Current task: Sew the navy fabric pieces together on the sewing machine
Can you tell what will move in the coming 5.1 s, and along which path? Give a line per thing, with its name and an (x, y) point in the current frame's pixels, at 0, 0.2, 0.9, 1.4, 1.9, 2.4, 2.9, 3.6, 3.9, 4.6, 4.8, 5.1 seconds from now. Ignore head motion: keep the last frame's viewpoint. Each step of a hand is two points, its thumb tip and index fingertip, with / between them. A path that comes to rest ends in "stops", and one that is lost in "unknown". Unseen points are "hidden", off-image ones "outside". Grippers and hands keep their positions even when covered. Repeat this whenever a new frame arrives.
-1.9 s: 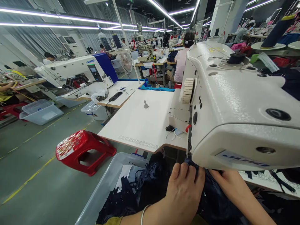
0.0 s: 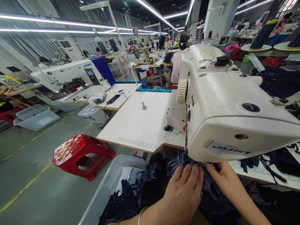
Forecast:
navy patterned fabric garment: (209, 193) (209, 193) (208, 191) (205, 187) (208, 188) (214, 209) (204, 194) (204, 196) (203, 196) (206, 197) (208, 194) (210, 195)
navy strap: hidden hidden hidden hidden hidden hidden (229, 155) (222, 173) (213, 164) (209, 165) (208, 165) hidden
left hand: (201, 186)/(202, 169) (198, 182)/(201, 167) (199, 182)/(201, 167) (196, 177)/(198, 165) (194, 177)/(200, 164) (229, 216)/(221, 204) (192, 167)/(192, 167) (200, 183)/(205, 175) (196, 180)/(203, 174) (201, 182)/(208, 177) (201, 182)/(207, 177) (202, 182)/(204, 174)
right hand: (206, 162)/(206, 164) (206, 162)/(207, 167) (206, 162)/(210, 174) (206, 157)/(201, 154) (209, 167)/(204, 172) (233, 215)/(223, 208) (227, 152)/(231, 155) (223, 167)/(210, 167) (207, 162)/(208, 165) (206, 160)/(201, 155) (211, 156)/(211, 165) (206, 152)/(202, 146)

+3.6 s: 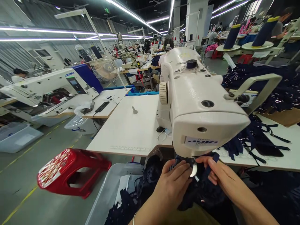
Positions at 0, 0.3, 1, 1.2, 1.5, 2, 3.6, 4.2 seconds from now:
navy patterned fabric garment: (195, 191) (194, 190) (196, 191) (198, 188) (201, 188) (202, 189) (200, 188) (203, 189)
navy strap: (210, 166) (201, 158) (198, 159) (197, 160) hidden hidden hidden hidden
left hand: (190, 178)/(194, 170) (187, 176)/(192, 169) (191, 178)/(197, 171) (191, 178)/(196, 171) (192, 178)/(194, 169) (195, 176)/(192, 162) stops
right hand: (209, 159)/(199, 162) (196, 157)/(198, 160) (194, 156)/(190, 152) (198, 151)/(200, 159) (194, 148)/(191, 142) (189, 147)/(185, 143) unknown

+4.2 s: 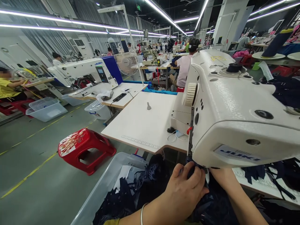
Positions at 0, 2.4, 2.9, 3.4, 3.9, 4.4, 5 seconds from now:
navy patterned fabric garment: (213, 203) (202, 206) (205, 204) (210, 201) (211, 201) (211, 197) (226, 198)
left hand: (207, 189)/(205, 171) (199, 199)/(187, 210) (200, 191)/(208, 180) (206, 186)/(206, 170) (208, 186)/(206, 169) (205, 182)/(204, 169) (229, 216)/(209, 176)

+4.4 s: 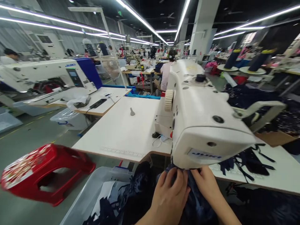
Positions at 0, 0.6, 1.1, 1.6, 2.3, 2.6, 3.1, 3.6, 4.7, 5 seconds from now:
navy patterned fabric garment: (195, 199) (208, 196) (184, 197) (190, 200) (191, 204) (191, 202) (191, 203) (189, 203) (201, 215) (196, 215)
left hand: (188, 185)/(187, 171) (210, 215)/(192, 178) (157, 180)/(163, 168) (175, 187)/(186, 179) (175, 186)/(183, 178) (175, 185)/(183, 177) (176, 186)/(183, 177) (174, 184)/(181, 176) outside (157, 196)/(149, 206)
right hand: (191, 164)/(189, 165) (229, 183)/(234, 189) (206, 178)/(207, 180) (196, 178)/(195, 170) (190, 171)/(184, 170) stops

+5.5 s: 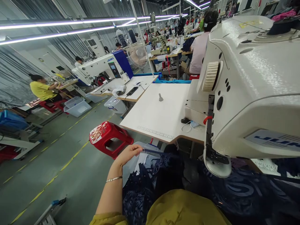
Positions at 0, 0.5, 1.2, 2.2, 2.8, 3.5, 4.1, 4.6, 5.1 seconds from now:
navy patterned fabric garment: (232, 194) (228, 196) (224, 198) (226, 200) (230, 207) (227, 202) (229, 203) (230, 204) (224, 195)
navy strap: (151, 151) (192, 153) (220, 172) (225, 177) (221, 182) (230, 183) (249, 196) (249, 194) (240, 169)
left hand: (142, 145)/(142, 147) (191, 151)/(191, 155) (210, 178)/(216, 174) (222, 186)/(219, 184) (223, 193)/(219, 184) (225, 192)/(222, 190) (227, 195)/(227, 185) (229, 194)/(226, 187) (226, 178)/(220, 173)

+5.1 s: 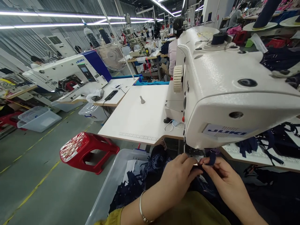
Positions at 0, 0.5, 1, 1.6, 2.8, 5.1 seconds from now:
navy patterned fabric garment: (202, 186) (202, 180) (207, 179) (212, 179) (213, 175) (194, 179)
navy strap: (211, 159) (204, 153) hidden hidden hidden hidden
left hand: (201, 170)/(198, 166) (197, 174)/(202, 166) (200, 168)/(200, 159) (204, 166)/(200, 152) (203, 163)/(200, 152) unknown
right hand: (204, 165)/(203, 164) (200, 153)/(201, 148) (201, 145)/(196, 143) (203, 140)/(195, 142) (200, 139)/(192, 138) (212, 178)/(208, 167)

